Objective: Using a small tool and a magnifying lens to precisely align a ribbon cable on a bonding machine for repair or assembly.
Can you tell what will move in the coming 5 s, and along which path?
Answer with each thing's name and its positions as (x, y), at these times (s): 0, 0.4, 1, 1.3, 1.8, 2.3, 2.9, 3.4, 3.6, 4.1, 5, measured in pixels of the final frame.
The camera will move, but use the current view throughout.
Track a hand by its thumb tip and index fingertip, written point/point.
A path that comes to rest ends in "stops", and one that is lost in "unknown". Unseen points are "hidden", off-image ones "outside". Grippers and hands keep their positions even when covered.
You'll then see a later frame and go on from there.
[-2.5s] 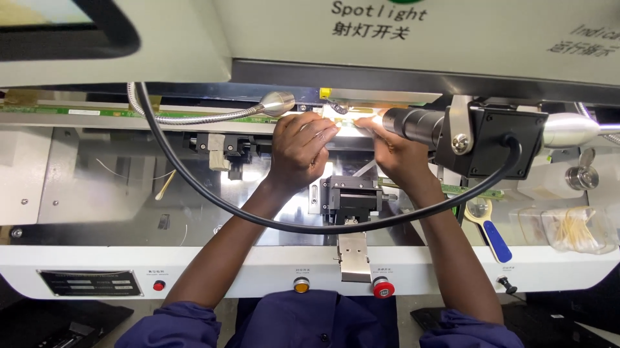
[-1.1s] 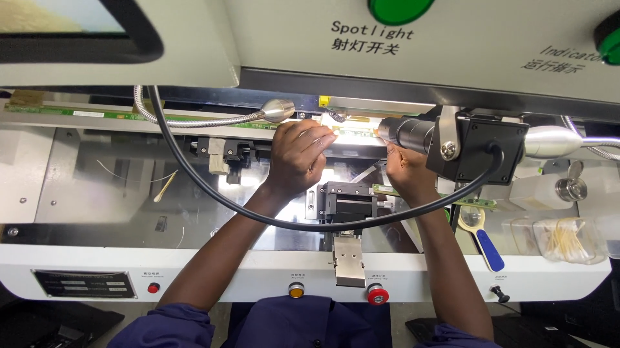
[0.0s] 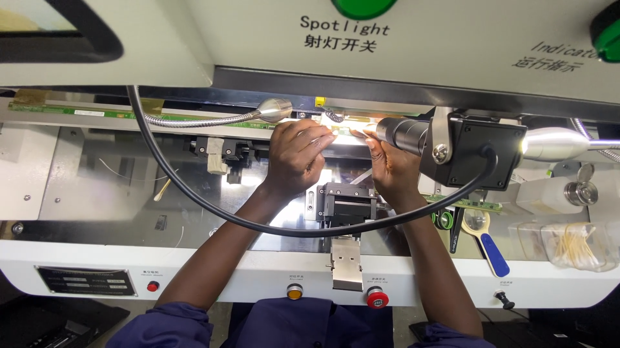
wooden cotton swab: (362, 139) (352, 137) hidden hidden hidden hidden (609, 209) (597, 209) (599, 207) (520, 184) (373, 141)
right hand: (368, 143)/(364, 142) (359, 144)/(355, 136) (401, 145)/(412, 141) (404, 153)/(408, 149) (388, 167)/(394, 154) (451, 139)/(450, 141) (602, 209)/(612, 200) (596, 216)/(594, 204) (600, 216)/(599, 202) (424, 167)/(419, 166) (362, 132)/(367, 131)

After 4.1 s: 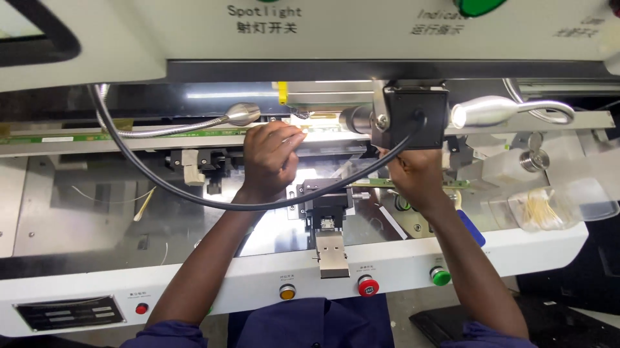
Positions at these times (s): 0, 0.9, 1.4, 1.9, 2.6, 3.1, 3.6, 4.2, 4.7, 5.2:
wooden cotton swab: (474, 157) (337, 132) (342, 132) (342, 130) (337, 133) (329, 130) (328, 130) (321, 132) stops
right hand: (387, 151)/(382, 150) (325, 124)/(331, 123) (346, 137)/(344, 136) (344, 136)/(345, 135) (342, 136)/(335, 134) (335, 133)/(327, 134) (337, 135)/(330, 134) (331, 136)/(320, 140) (328, 134)/(318, 136) (326, 134)/(316, 140)

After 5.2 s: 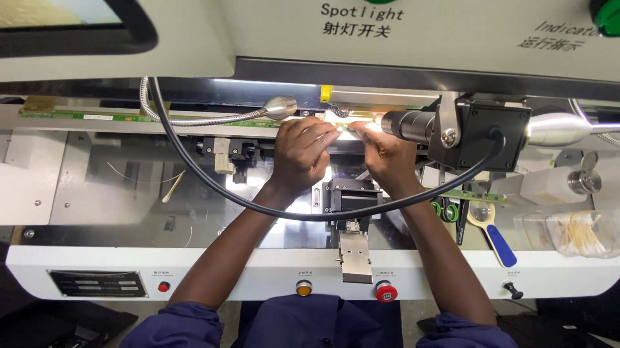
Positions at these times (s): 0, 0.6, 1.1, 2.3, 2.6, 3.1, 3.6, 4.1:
wooden cotton swab: (357, 134) (364, 134) (381, 137) (357, 135) (355, 133) (356, 134) (358, 134) (352, 133)
right hand: (365, 137)/(354, 142) (371, 135)/(361, 135) (386, 140)/(382, 137) (364, 133)/(356, 136) (366, 134)/(353, 137) (366, 134)/(355, 139) (367, 135)/(355, 140) (361, 134)/(349, 137)

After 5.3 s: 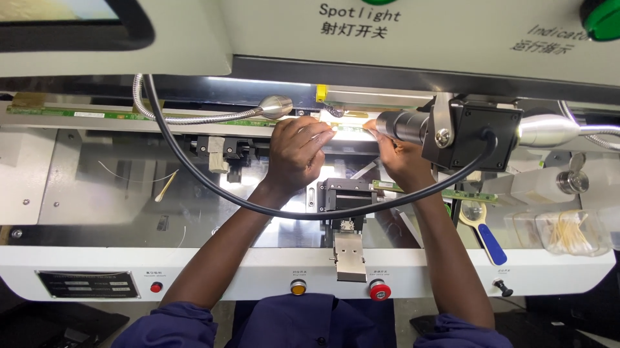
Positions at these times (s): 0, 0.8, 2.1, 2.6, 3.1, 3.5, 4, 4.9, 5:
wooden cotton swab: (372, 134) (373, 134) (362, 134) (362, 135) (364, 135) (368, 135) (415, 202) (393, 235) (393, 235)
left hand: (315, 141)/(335, 135) (315, 141)/(333, 134) (315, 140)/(334, 134) (316, 141)/(335, 134) (315, 141)/(334, 135) (316, 142)/(336, 135) (318, 144)/(337, 136) (334, 141)/(345, 123) (335, 139)/(344, 123)
right hand: (360, 131)/(368, 134) (366, 131)/(369, 127) (371, 133)/(361, 132) (368, 134)/(359, 131) (367, 135)/(362, 130) (374, 135)/(371, 129) (426, 203)/(418, 191) (389, 135)/(388, 122) (385, 133)/(390, 117)

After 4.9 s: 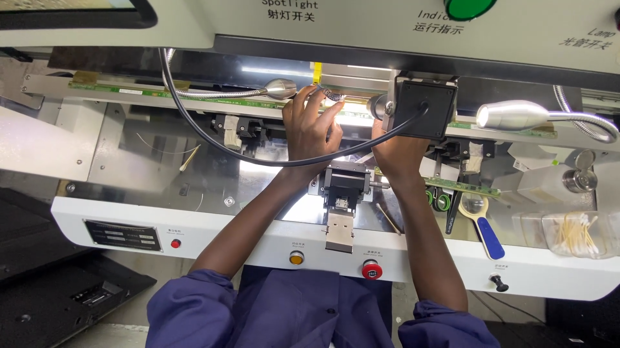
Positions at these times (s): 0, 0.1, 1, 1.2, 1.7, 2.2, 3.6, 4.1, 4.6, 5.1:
right hand: (384, 118)/(384, 106) (382, 117)/(387, 102) (388, 120)/(384, 106) (393, 124)/(387, 111) (400, 124)/(390, 113) (390, 129)/(387, 121) (388, 136)/(387, 131) (383, 134)/(382, 129) (380, 135)/(378, 131) (393, 132)/(391, 124)

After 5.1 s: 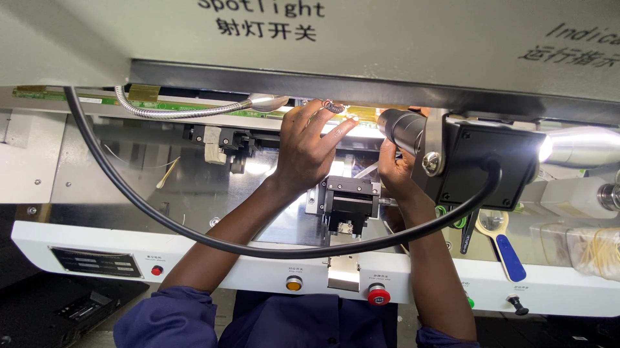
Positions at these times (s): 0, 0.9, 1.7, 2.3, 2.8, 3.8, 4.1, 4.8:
left hand: (336, 133)/(352, 122) (336, 134)/(352, 123) (335, 133)/(353, 121) (335, 133)/(352, 126) (335, 133)/(351, 127) (333, 128)/(344, 121) (332, 125)/(341, 115) (331, 123)/(339, 115)
right hand: (402, 143)/(399, 133) (394, 136)/(399, 129) (393, 132)/(400, 125) (391, 126)/(402, 112) (390, 134)/(401, 118) (396, 175)/(408, 161) (398, 183)/(410, 169) (394, 157)/(412, 136)

